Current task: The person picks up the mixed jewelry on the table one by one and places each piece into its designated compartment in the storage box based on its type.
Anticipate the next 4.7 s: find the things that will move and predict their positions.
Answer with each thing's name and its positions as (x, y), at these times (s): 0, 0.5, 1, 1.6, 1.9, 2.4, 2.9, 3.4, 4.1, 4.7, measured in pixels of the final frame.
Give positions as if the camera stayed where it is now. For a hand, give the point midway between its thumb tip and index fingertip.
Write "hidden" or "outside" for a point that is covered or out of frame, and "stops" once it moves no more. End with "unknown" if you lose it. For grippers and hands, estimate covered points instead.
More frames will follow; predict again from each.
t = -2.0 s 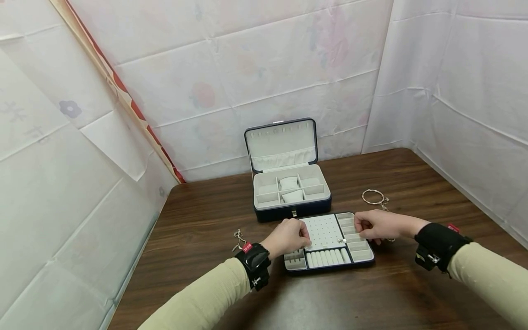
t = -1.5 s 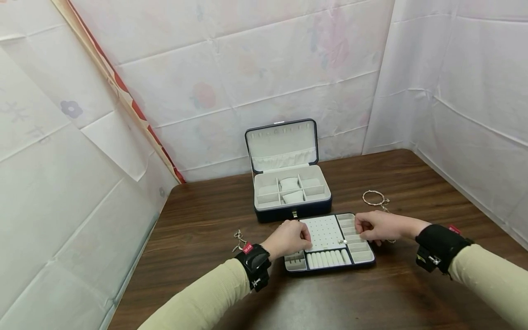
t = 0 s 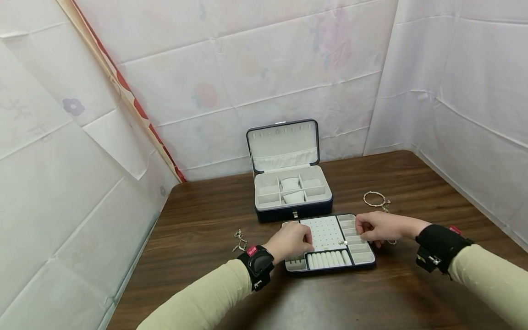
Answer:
left hand: (305, 250) (305, 251) (300, 243) (274, 237) (272, 244) (269, 247) stops
right hand: (355, 238) (355, 238) (355, 237) (355, 238) (354, 237) (349, 235) (349, 235) (349, 235) (352, 230) (369, 234)

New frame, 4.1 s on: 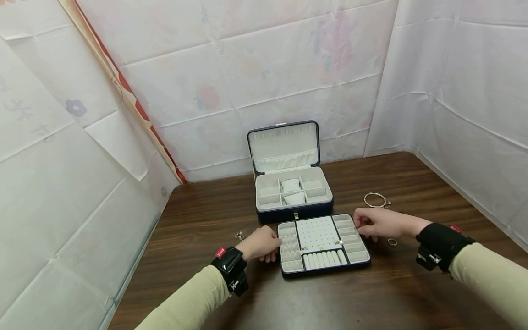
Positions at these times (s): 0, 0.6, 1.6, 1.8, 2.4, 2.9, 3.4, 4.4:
small gold ring: (393, 242) (393, 242) (393, 246) (392, 247) (385, 241) (375, 231) (365, 229) (354, 225)
right hand: (353, 231) (370, 235) (390, 251) (389, 250) (380, 243) (370, 233) (362, 231) (353, 229)

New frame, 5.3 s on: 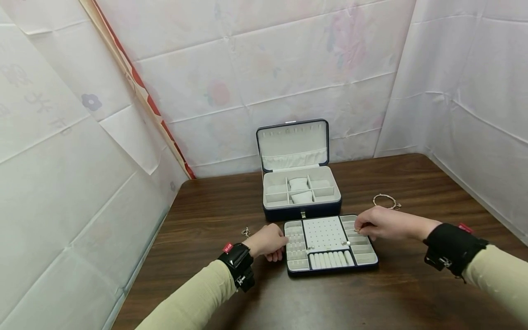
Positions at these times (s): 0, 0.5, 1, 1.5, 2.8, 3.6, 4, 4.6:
small gold ring: (356, 231) (355, 234) (351, 240) (349, 245) (344, 255) stops
right hand: (353, 234) (353, 238) (350, 241) (348, 248) (341, 256) (342, 259) stops

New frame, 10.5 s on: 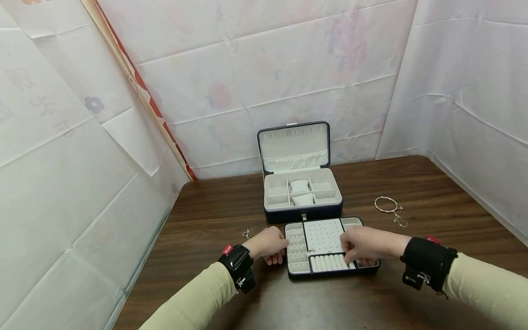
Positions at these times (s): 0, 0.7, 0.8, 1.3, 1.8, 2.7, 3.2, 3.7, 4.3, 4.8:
left hand: (279, 252) (279, 252) (279, 252) (279, 252) (276, 239) (256, 211) (259, 209) (260, 214) stops
right hand: (342, 261) (349, 243) (350, 242) (356, 229) (364, 221) (378, 210) stops

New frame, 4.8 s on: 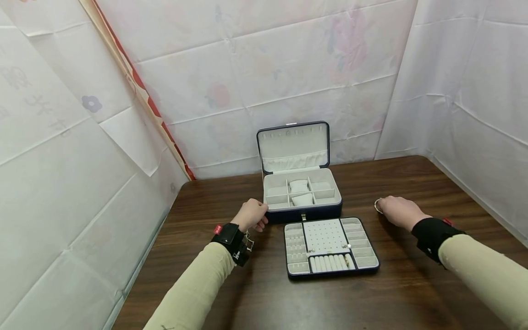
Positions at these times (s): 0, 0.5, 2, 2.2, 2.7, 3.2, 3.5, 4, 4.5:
silver bangle bracelet: (385, 204) (385, 205) (384, 203) (382, 203) (377, 200) (367, 194) (362, 190) (357, 185) (352, 177)
right hand: (379, 212) (379, 214) (378, 211) (377, 209) (369, 206) (365, 199) (361, 196) (357, 190) (353, 181)

